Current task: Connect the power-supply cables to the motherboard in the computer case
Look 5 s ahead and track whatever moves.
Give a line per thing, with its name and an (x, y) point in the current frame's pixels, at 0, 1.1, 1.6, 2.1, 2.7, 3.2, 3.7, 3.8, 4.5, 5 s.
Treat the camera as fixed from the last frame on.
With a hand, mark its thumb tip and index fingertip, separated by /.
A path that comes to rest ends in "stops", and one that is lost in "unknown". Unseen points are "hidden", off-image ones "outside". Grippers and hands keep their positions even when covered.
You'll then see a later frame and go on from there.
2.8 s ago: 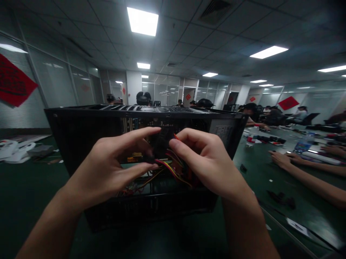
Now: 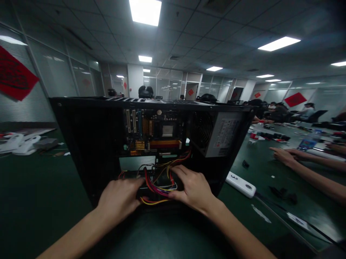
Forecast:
multicolored power cable bundle with black connector: (155, 187) (153, 184) (152, 180) (145, 167) (168, 140) (169, 154) (175, 149) (174, 152) (174, 157) (170, 156)
left hand: (140, 195)/(143, 185) (138, 194)/(143, 187) (136, 185)/(140, 185) (141, 176)/(146, 167) (150, 168)/(152, 138) (161, 170)/(162, 140) (166, 171)/(168, 139) (164, 173)/(169, 140) (167, 174)/(172, 138) (167, 173)/(174, 133)
right hand: (164, 195)/(170, 168) (165, 193)/(167, 172) (158, 181)/(160, 174) (150, 173)/(141, 167) (174, 148)/(167, 136) (173, 152)/(174, 155) (177, 157)/(166, 133) (176, 163)/(162, 138) (168, 167)/(153, 136) (172, 167)/(153, 138)

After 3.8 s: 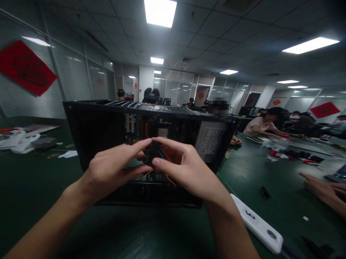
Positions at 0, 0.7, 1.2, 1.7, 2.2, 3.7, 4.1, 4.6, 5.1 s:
multicolored power cable bundle with black connector: (155, 153) (154, 157) (151, 156) (149, 153) (147, 162) (141, 155) (146, 155) (147, 145) (143, 155)
left hand: (146, 170)/(150, 143) (148, 171)/(154, 142) (149, 170)/(155, 138) (148, 168)/(151, 136) (149, 173)/(151, 148) (144, 166)/(136, 144) (139, 161)/(129, 160) (143, 162)/(140, 139) (147, 173)/(150, 139)
right hand: (152, 162)/(148, 140) (147, 165)/(139, 139) (149, 165)/(137, 141) (150, 156)/(142, 138) (153, 156)/(152, 136) (149, 151)/(156, 169) (153, 145)/(150, 165) (154, 144)/(152, 152) (145, 151)/(147, 158)

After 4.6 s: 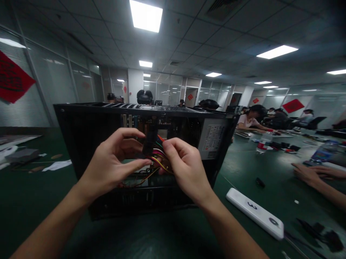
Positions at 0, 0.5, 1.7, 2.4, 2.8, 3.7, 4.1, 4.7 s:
multicolored power cable bundle with black connector: (154, 146) (151, 157) (178, 140) (166, 163) (162, 166) (159, 167) stops
left hand: (152, 164)/(146, 140) (156, 177)/(155, 139) (164, 154)/(173, 145) (157, 152)/(159, 148) (156, 155)/(158, 154) (154, 160)/(154, 158) (154, 159)/(154, 161) (154, 159)/(154, 161)
right hand: (162, 144)/(158, 154) (154, 152)/(155, 160) (167, 143)/(174, 128) (167, 150)/(156, 144) (171, 157)/(167, 156) (168, 163)/(167, 159) (169, 162)/(167, 161) (166, 160)/(164, 160)

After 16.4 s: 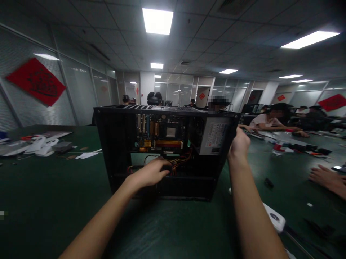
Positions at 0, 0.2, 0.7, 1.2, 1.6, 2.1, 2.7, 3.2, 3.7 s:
multicolored power cable bundle with black connector: (169, 168) (170, 165) (153, 143) (183, 144) (193, 141) (158, 158) (169, 143) (148, 137) (157, 137)
thin yellow and black power cable: (177, 161) (177, 161) (177, 161) (165, 163) (166, 149) (161, 145) (169, 158) stops
left hand: (168, 171)/(171, 166) (170, 168)/(171, 168) (153, 131)/(152, 134) (166, 173)/(170, 157) (161, 152)/(162, 150) (162, 146)/(163, 145) (164, 151)/(164, 154) (152, 135)/(154, 139) (161, 140)/(162, 146)

